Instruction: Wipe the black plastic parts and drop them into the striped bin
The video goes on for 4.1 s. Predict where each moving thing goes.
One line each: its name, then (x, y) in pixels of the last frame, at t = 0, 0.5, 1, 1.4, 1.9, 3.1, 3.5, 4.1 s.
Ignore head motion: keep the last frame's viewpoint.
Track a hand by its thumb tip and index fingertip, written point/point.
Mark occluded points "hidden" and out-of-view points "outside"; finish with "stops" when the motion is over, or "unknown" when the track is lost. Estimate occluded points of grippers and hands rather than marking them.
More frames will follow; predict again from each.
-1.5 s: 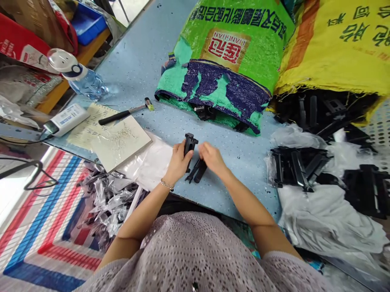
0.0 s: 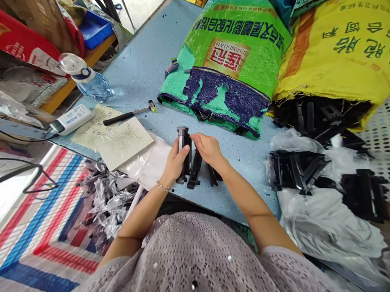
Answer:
black plastic part: (195, 169) (195, 169) (195, 169) (195, 169) (195, 169) (195, 169) (227, 153) (225, 161)
black plastic part: (183, 151) (187, 166) (191, 176) stops
black plastic part: hidden (200, 113) (178, 142) (180, 150) (184, 166) (203, 161) stops
black plastic part: hidden hidden (214, 122) (214, 122) (218, 120) hidden (195, 162) (187, 159)
left hand: (188, 145)/(187, 139) (191, 160)/(184, 151) (184, 141)/(178, 131) (186, 153)/(179, 137) (185, 167)/(176, 154) unknown
right hand: (192, 135)/(195, 146) (197, 123)/(198, 121) (185, 164)/(184, 156) (188, 143)/(190, 155) (212, 122)/(219, 121) (198, 179)/(199, 181) (228, 161)/(231, 149) (193, 170)/(191, 165)

